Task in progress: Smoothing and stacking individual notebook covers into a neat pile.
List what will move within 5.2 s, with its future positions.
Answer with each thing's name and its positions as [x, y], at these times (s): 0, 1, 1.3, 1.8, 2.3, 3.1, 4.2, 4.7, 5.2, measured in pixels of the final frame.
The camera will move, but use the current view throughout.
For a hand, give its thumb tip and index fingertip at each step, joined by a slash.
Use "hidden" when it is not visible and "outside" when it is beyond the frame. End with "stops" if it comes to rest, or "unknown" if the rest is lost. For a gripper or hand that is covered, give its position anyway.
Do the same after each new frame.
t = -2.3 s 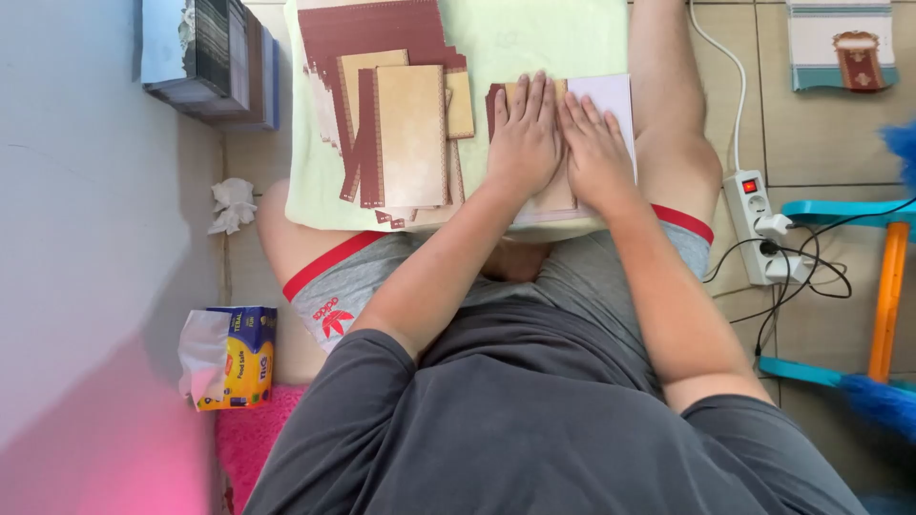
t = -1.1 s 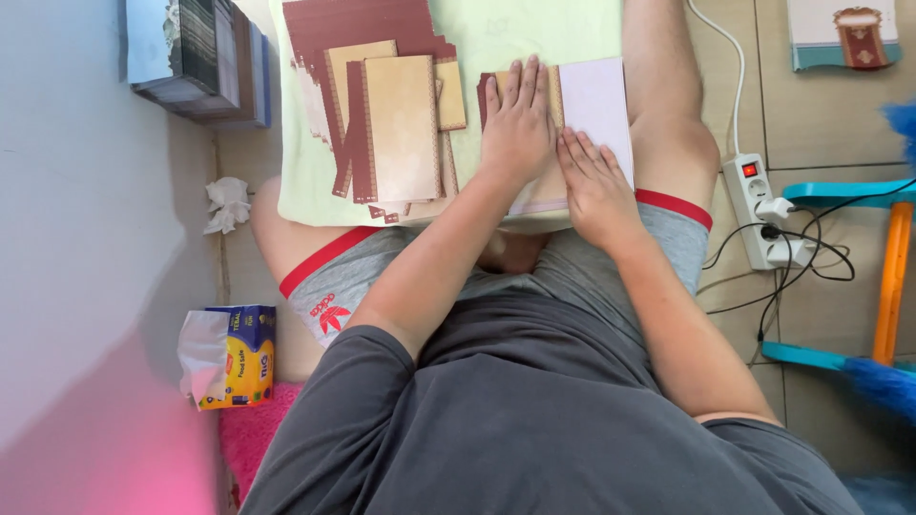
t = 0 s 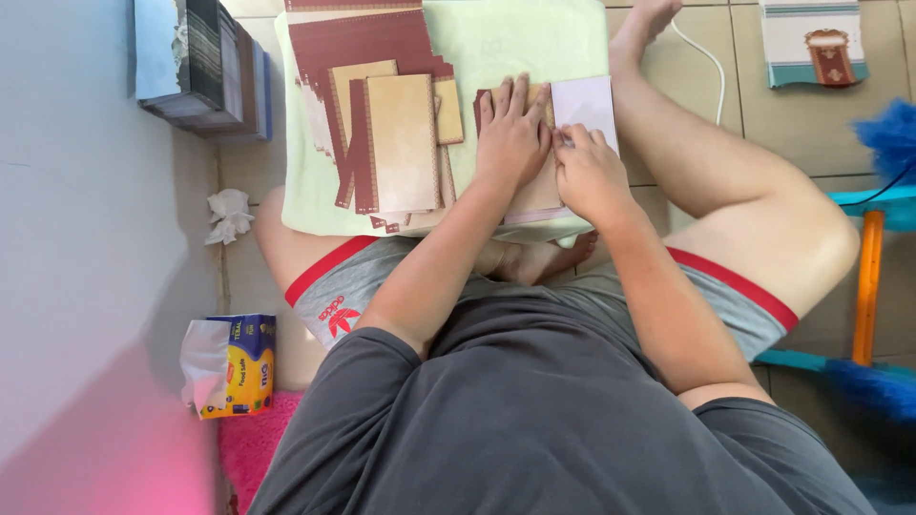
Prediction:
tan and maroon paper cover: [518, 147] [520, 149] [518, 148] [520, 148] [522, 147] [453, 142] [395, 152] stops
tan and maroon paper cover: [585, 129] [585, 129] [585, 129] [585, 129] [585, 129] [585, 129] [546, 149] [537, 151] [536, 151]
left hand: [546, 126]/[541, 85] [547, 122]/[542, 82] [546, 122]/[541, 82] [543, 119]/[526, 79] [543, 118]/[527, 80] [471, 205]/[480, 167] [545, 163]/[547, 121] [544, 144]/[546, 127] [544, 144]/[544, 136]
right hand: [560, 157]/[555, 137] [567, 186]/[555, 156] [555, 163]/[551, 130] [561, 196]/[558, 155] [556, 139]/[554, 102] [563, 150]/[559, 111] [585, 160]/[618, 129] [564, 199]/[553, 147] [554, 203]/[559, 143]

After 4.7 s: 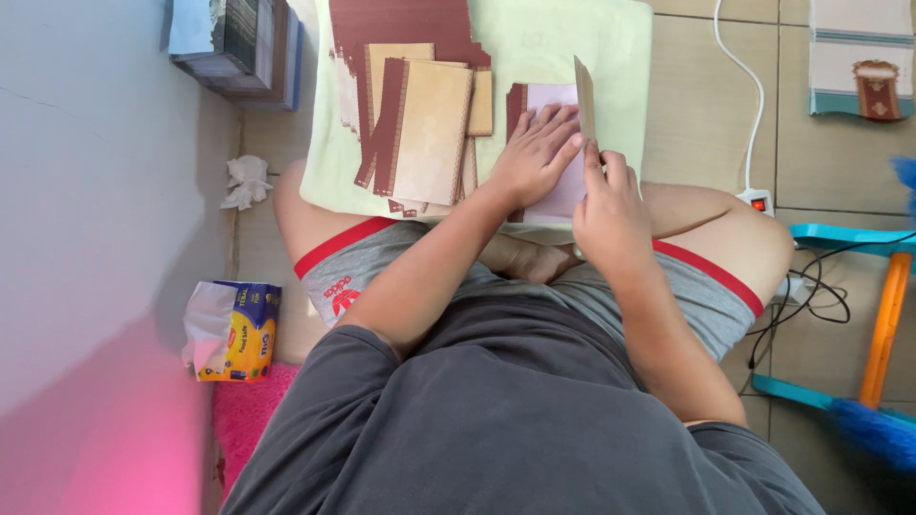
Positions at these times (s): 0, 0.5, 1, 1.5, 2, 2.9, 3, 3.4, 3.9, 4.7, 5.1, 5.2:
tan and maroon paper cover: [570, 147] [569, 148] [574, 147] [579, 147] [581, 147] [553, 150] stops
left hand: [579, 141]/[581, 125] [578, 142]/[577, 133] [581, 145]/[582, 120] [589, 159]/[579, 117] [591, 159]/[583, 127] [580, 154]/[591, 112] [579, 149]/[591, 107] [577, 148]/[585, 107] [579, 142]/[578, 100] [576, 137]/[575, 99] [573, 138]/[566, 92] [575, 136]/[566, 91]
right hand: [593, 199]/[589, 145] [580, 203]/[595, 143] [602, 182]/[628, 136] [621, 177]/[656, 147] [611, 183]/[624, 143] [589, 200]/[584, 163] [591, 209]/[583, 172] [594, 158]/[587, 116] [582, 135]/[592, 99] [583, 126]/[588, 91] [587, 190]/[583, 149] [586, 166]/[583, 125]

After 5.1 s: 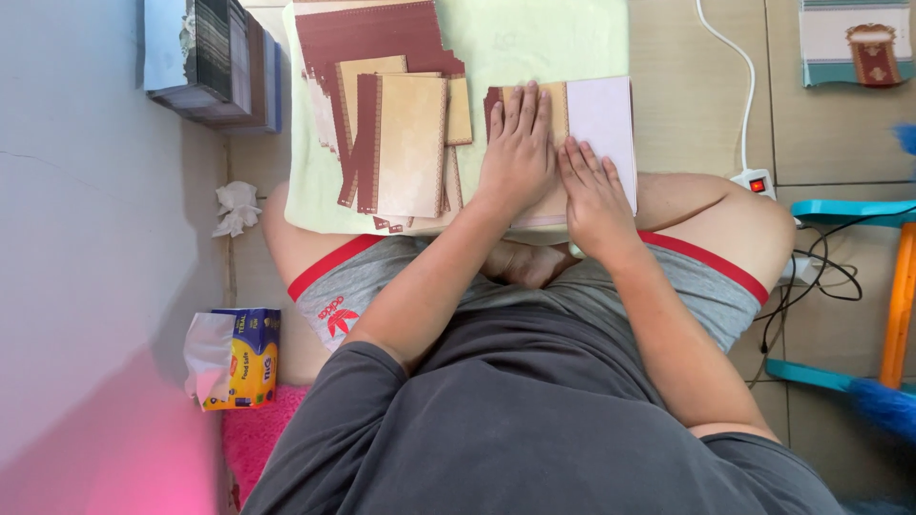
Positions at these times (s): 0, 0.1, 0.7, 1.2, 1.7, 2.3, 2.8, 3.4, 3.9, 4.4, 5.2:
tan and maroon paper cover: [530, 149] [530, 149] [530, 150] [526, 148] [527, 149] [528, 149] [528, 148] [529, 148] [519, 172] [413, 149] [401, 142]
tan and maroon paper cover: [601, 142] [601, 142] [601, 142] [601, 142] [601, 142] [601, 142] [601, 142] [601, 142] [601, 142] [601, 142] [555, 154]
left hand: [552, 139]/[540, 93] [554, 137]/[540, 93] [551, 139]/[538, 92] [554, 133]/[549, 85] [559, 129]/[553, 78] [554, 127]/[543, 78] [552, 132]/[551, 78] [553, 128]/[541, 77] [535, 258]/[555, 192] [442, 193]/[457, 154] [565, 168]/[571, 128]
right hand: [571, 190]/[563, 149] [568, 166]/[561, 125] [569, 187]/[561, 146] [558, 147]/[570, 107] [556, 132]/[566, 93] [563, 160]/[558, 123] [569, 199]/[563, 155] [568, 162]/[570, 121] [574, 189]/[567, 156] [576, 189]/[569, 156] [608, 179]/[639, 141]

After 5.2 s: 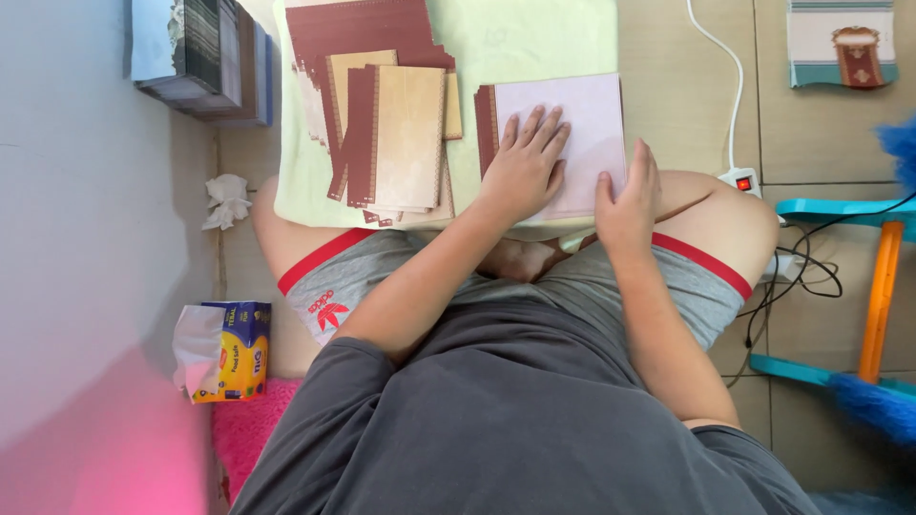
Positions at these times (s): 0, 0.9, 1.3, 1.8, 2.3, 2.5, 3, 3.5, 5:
tan and maroon paper cover: [552, 147] [540, 144] [519, 145] stops
left hand: [561, 164]/[567, 125] [529, 130]/[545, 102] [550, 150]/[551, 114] [551, 141]/[547, 99] [548, 136]/[537, 89] [549, 133]/[538, 91] [538, 134]/[533, 87] [544, 132]/[538, 85] [547, 122]/[529, 75]
right hand: [602, 176]/[633, 139] [566, 200]/[550, 155] [564, 196]/[551, 163] [562, 154]/[553, 120] [564, 179]/[556, 141] [559, 131]/[549, 96] [567, 201]/[558, 160] [562, 143]/[563, 103] [563, 185]/[564, 142]

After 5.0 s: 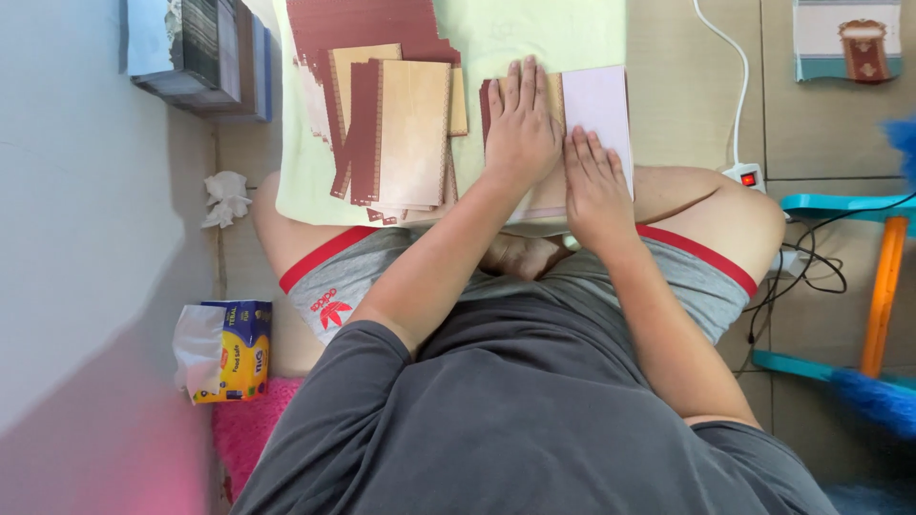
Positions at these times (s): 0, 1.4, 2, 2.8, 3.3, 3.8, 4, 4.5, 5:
tan and maroon paper cover: [527, 140] [507, 164] [392, 133] stops
tan and maroon paper cover: [598, 132] [598, 132] [598, 132] [551, 146] [526, 148] stops
left hand: [552, 117]/[534, 68] [486, 209]/[533, 177] [510, 162]/[487, 97] [569, 167]/[554, 117] [552, 146]/[526, 85] [557, 142]/[561, 92] stops
right hand: [568, 180]/[571, 137] [571, 170]/[565, 130] [572, 168]/[573, 124] [592, 180]/[614, 128] [565, 193]/[554, 157] [571, 198]/[556, 162] [572, 193]/[560, 149] [573, 204]/[560, 160] [577, 195]/[560, 150]

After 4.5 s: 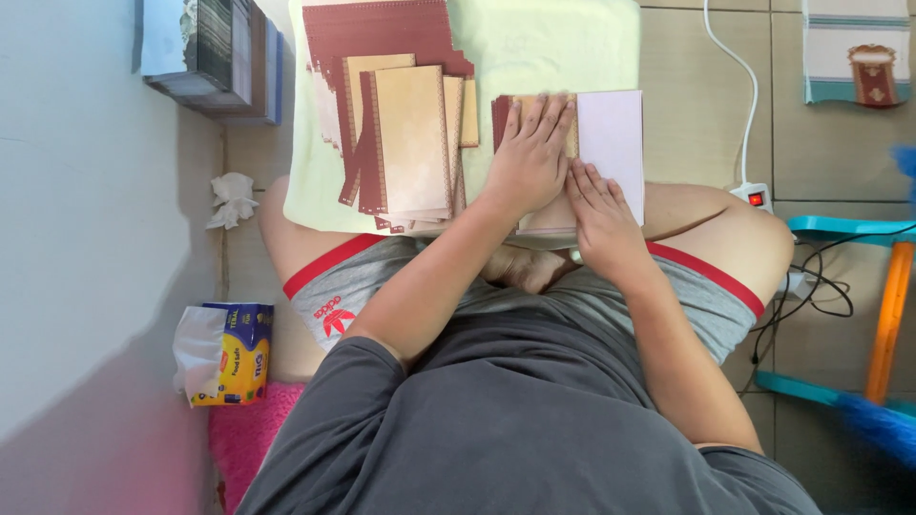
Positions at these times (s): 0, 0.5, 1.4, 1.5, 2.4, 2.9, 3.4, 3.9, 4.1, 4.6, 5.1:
right hand: [581, 214]/[568, 170] [585, 205]/[569, 161] [585, 207]/[568, 162] [585, 205]/[568, 161] [578, 183]/[580, 137] [579, 174]/[570, 129] [579, 140]/[579, 97] [577, 151]/[577, 112] [573, 142]/[573, 100] [574, 143]/[574, 103] [583, 204]/[582, 163]

